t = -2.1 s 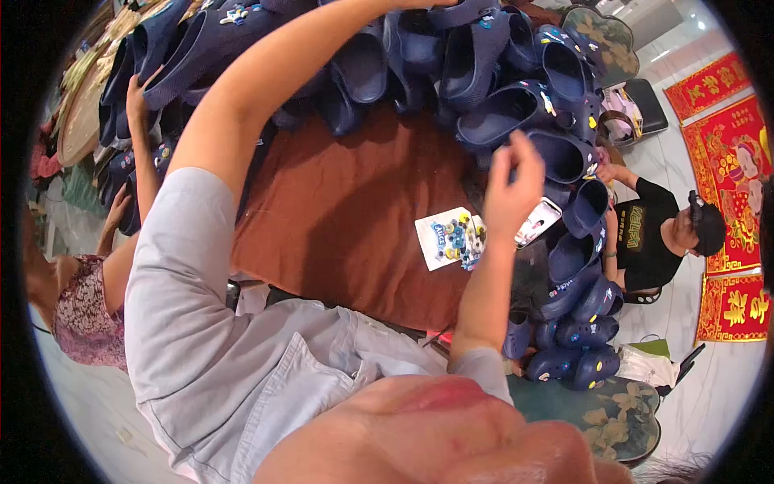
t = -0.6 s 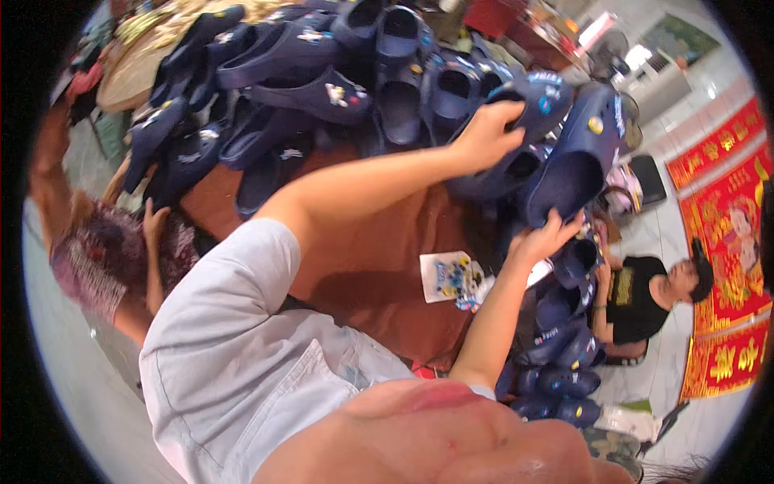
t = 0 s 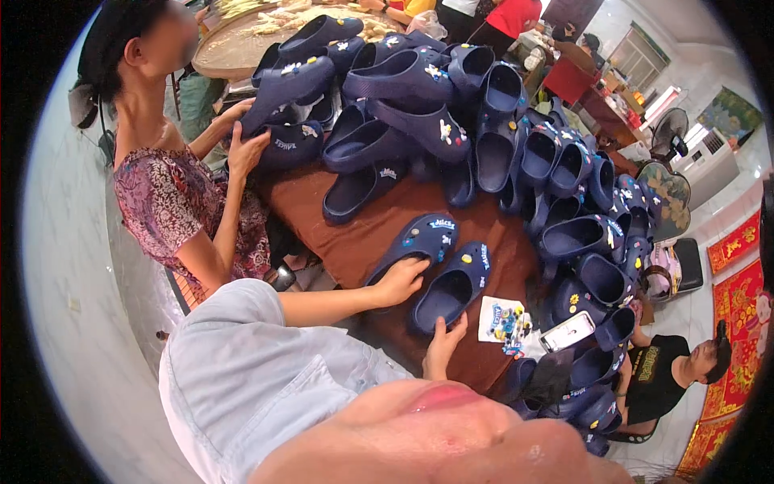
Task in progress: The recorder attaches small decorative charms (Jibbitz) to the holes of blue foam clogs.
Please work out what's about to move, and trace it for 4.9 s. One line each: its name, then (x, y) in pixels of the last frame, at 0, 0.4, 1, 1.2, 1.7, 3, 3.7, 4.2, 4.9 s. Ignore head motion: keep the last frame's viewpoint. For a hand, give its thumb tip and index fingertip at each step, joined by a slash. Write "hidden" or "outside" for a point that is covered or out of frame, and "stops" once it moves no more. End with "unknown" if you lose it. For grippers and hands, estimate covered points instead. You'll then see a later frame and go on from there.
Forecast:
navy foam clog: (409, 250) (413, 259) (418, 261) (421, 264) (417, 260) (418, 259) stops
blue and white lettering charm: (485, 255) (486, 252) (480, 244) (485, 251) (497, 270) hidden hidden hidden hidden
small white lettering charm: (481, 282) (481, 278) (481, 278) (481, 278) (481, 278) (481, 278) (481, 278) (483, 277) (501, 291)
left hand: (423, 280)/(427, 266) (449, 289)/(424, 276) (447, 281)/(433, 273) (446, 284)/(434, 279) (443, 281)/(430, 277) stops
right hand: (440, 321)/(463, 312) (479, 316)/(488, 308) (469, 242)/(495, 245) (479, 245)/(495, 250) (510, 257)/(509, 261) (550, 288)/(574, 305) (522, 267)/(536, 267) (483, 271)/(492, 280) (510, 292)/(510, 293)

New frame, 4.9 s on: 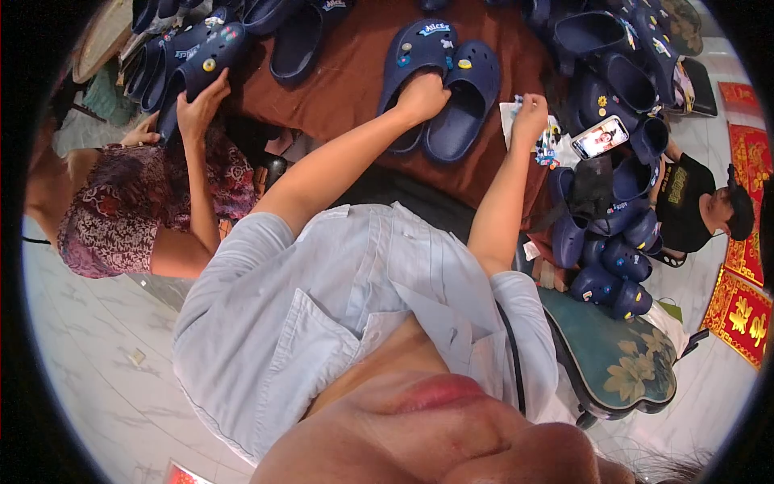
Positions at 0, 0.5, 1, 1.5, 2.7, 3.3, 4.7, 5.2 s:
blue and white lettering charm: (434, 29) (436, 33) (436, 31) (439, 32) (438, 31) (438, 26) (517, 64) hidden
right hand: (527, 98)/(527, 99) (478, 68)/(483, 60) (462, 69)/(468, 67) (460, 72)/(475, 68) (529, 120)/(538, 120) (483, 42)/(492, 39) (513, 64)/(523, 64) (465, 50)/(470, 42)

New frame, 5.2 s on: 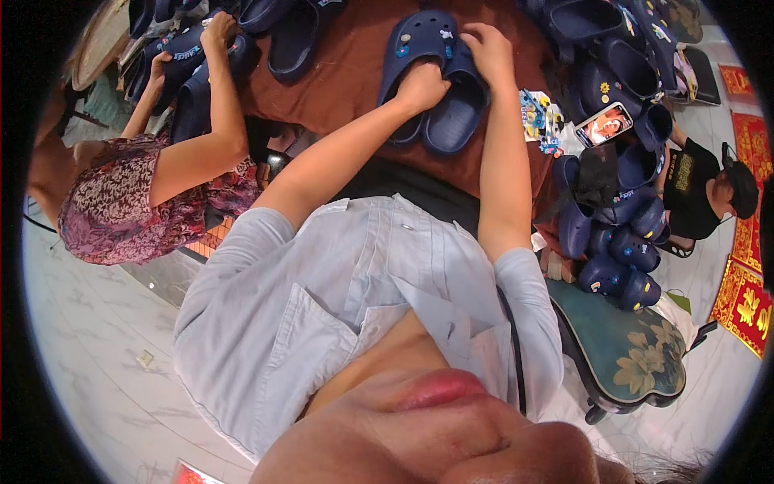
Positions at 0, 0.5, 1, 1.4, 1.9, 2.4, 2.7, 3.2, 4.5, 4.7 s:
small light blue charm: (449, 52) (449, 52) (449, 52) (449, 50) (478, 48) hidden hidden hidden hidden hidden
round blue charm: (402, 51) (402, 51) (402, 51) (402, 51) (402, 51) (397, 47) (392, 45) (384, 40) hidden hidden
left hand: (450, 86)/(434, 85) (450, 86)/(433, 82) (449, 86)/(434, 78) (447, 82)/(435, 69) (447, 83)/(435, 68) (407, 50)/(386, 48) (408, 46)/(389, 52) (383, 38)/(387, 50) (400, 35)/(399, 22) (402, 41)/(408, 30)
right hand: (464, 37)/(470, 29) (434, 36)/(445, 33) (521, 83)/(530, 80) (451, 55)/(450, 40) (479, 53)/(487, 50) (503, 75)/(519, 68) (404, 65)/(430, 31) (413, 61)/(438, 36) (408, 59)/(410, 49) (402, 43)/(408, 36)

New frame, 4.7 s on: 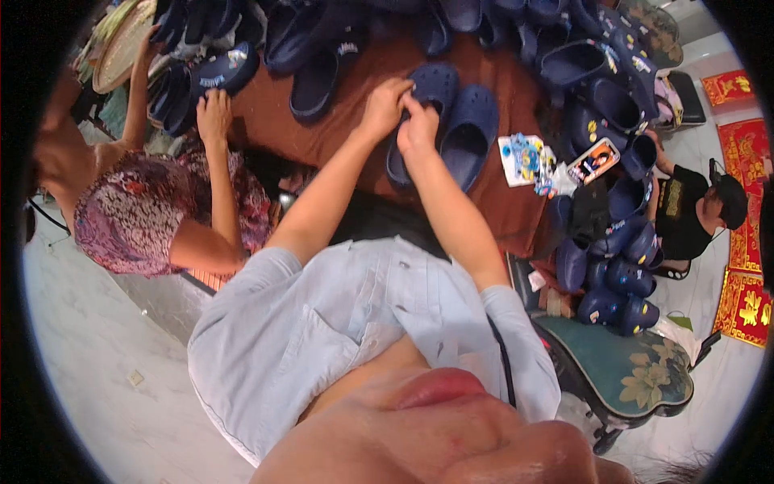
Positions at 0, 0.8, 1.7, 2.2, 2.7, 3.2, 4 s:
left hand: (407, 94)/(413, 83) (401, 103)/(412, 87) (400, 99)/(411, 86) (403, 92)/(406, 83) (405, 92)/(404, 84) (402, 92)/(399, 87) (453, 143)/(448, 144)
right hand: (408, 95)/(413, 89) (403, 108)/(407, 98) (403, 100)/(405, 91) (405, 97)/(402, 92) (403, 98)/(402, 92) (400, 97)/(401, 94) (445, 152)/(450, 133)

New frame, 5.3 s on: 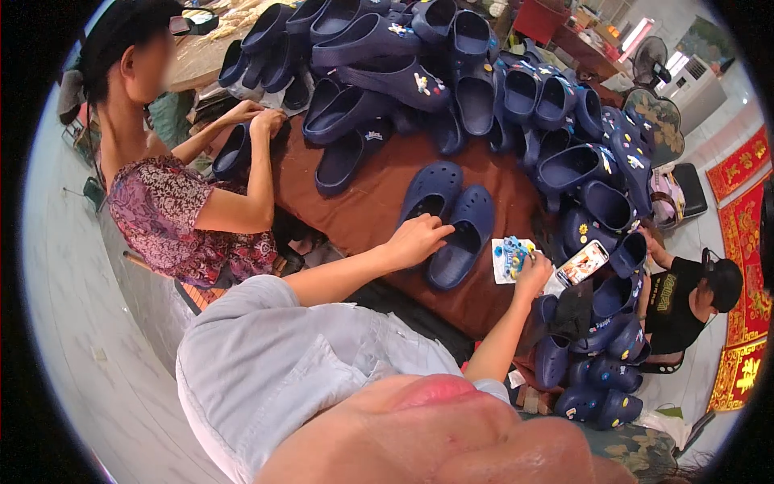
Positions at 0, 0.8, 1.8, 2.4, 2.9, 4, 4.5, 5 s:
right hand: (530, 259)/(539, 252) (571, 247)/(588, 270) (520, 249)/(530, 240) (507, 261)/(517, 253) (520, 260)/(527, 253) (484, 196)/(493, 193) (482, 195)/(491, 192) (518, 244)/(518, 237)

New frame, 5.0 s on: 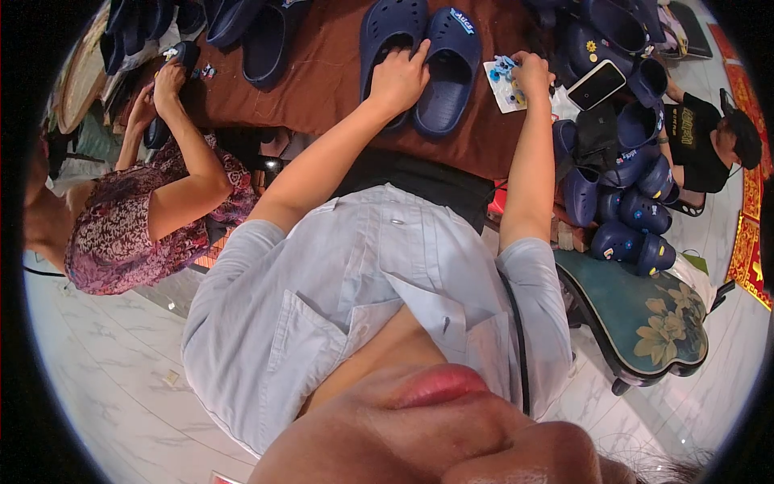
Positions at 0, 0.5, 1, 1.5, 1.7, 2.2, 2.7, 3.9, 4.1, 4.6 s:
blue and white lettering charm: hidden (458, 34) (380, 0) (398, 1) (390, 1) (400, 5) stops
small blue flower charm: hidden hidden hidden hidden hidden hidden hidden (499, 64) (487, 56) (476, 47)
left hand: (428, 68)/(430, 40) (423, 50)/(424, 24) (372, 5)/(370, 2) outside (387, 1)/(386, 1) (392, 5)/(390, 1) outside (360, 77)/(366, 61) (391, 79)/(402, 64) (414, 90)/(430, 67)
right hand: (516, 68)/(514, 60) (474, 39)/(478, 34) (420, 36)/(427, 22) (411, 47)/(420, 31) (408, 46)/(418, 31) (410, 49)/(420, 33) (408, 48)/(420, 32) (494, 75)/(500, 70) (493, 56)/(495, 52) (481, 49)/(483, 45)

